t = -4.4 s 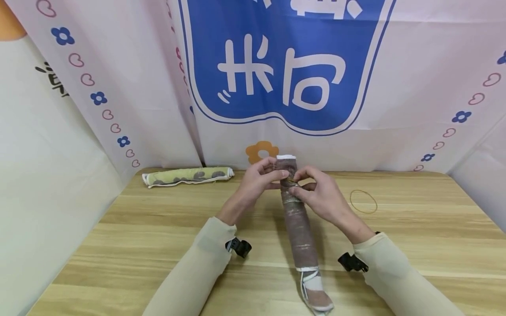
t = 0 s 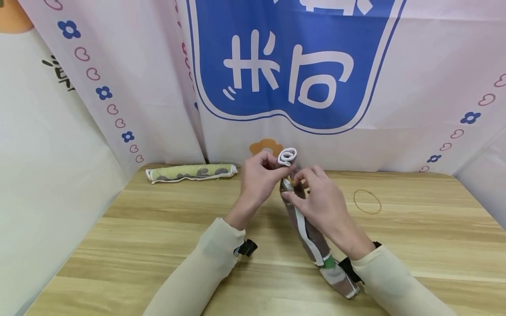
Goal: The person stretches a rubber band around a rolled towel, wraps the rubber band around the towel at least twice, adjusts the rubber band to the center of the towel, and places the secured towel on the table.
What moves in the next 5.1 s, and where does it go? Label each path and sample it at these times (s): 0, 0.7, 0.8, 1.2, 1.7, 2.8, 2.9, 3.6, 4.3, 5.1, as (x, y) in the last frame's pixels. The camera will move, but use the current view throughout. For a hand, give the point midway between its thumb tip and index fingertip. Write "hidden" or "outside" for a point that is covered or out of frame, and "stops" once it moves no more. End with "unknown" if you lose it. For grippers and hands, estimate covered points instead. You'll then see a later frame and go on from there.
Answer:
brown rolled towel: (307, 226) (302, 220) (302, 219) (301, 218) (304, 216) (301, 216) (300, 216) (301, 211) (301, 213) (302, 208)
yellow rubber band: (290, 183) (290, 182) (290, 182) (288, 178) (293, 173) (289, 180) (291, 181) (294, 175) (290, 178) (295, 174)
left hand: (280, 167) (280, 165) (280, 165) (276, 165) (277, 160) (275, 164) (275, 164) (278, 163) (280, 162) (282, 157)
right hand: (284, 189) (290, 185) (290, 186) (285, 185) (288, 183) (286, 187) (284, 188) (289, 183) (286, 186) (290, 181)

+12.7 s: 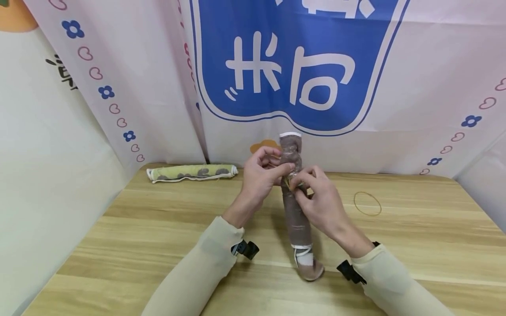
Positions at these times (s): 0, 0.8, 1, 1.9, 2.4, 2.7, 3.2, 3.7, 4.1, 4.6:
yellow rubber band: (289, 182) (296, 175) (299, 172) (291, 177) (301, 173) (295, 176) (289, 182) (297, 180) (298, 175) (290, 182)
right hand: (288, 190) (289, 185) (293, 180) (286, 184) (293, 180) (290, 181) (288, 186) (291, 185) (292, 181) (287, 186)

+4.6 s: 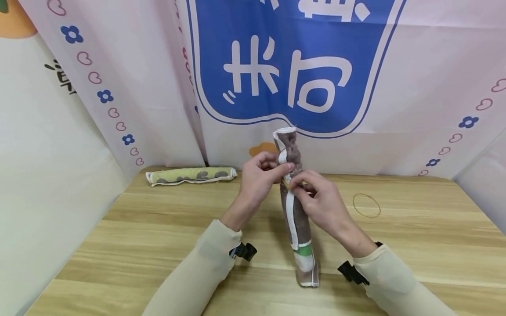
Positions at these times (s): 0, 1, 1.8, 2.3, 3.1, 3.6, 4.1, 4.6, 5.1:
brown rolled towel: (294, 204) (295, 202) (298, 203) (294, 199) (288, 195) (287, 198) (295, 199) (292, 194) (289, 196)

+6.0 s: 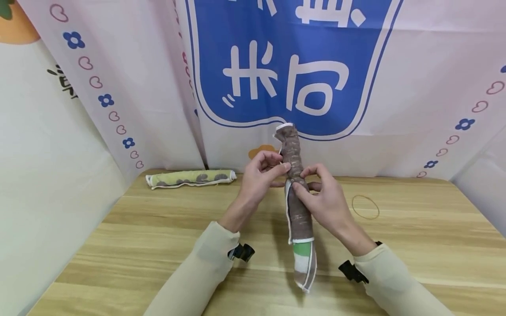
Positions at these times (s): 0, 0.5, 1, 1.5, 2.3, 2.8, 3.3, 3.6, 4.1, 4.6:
brown rolled towel: (296, 201) (292, 204) (291, 207) (290, 206) (293, 203) (292, 205) (291, 205) (292, 208) (294, 211) (296, 203)
yellow rubber band: (296, 179) (286, 179) (288, 186) (287, 188) (290, 181) (287, 182) (286, 184) (287, 185) (287, 187) (293, 179)
right hand: (290, 182) (285, 183) (288, 191) (287, 192) (286, 186) (284, 190) (284, 191) (286, 194) (286, 199) (289, 185)

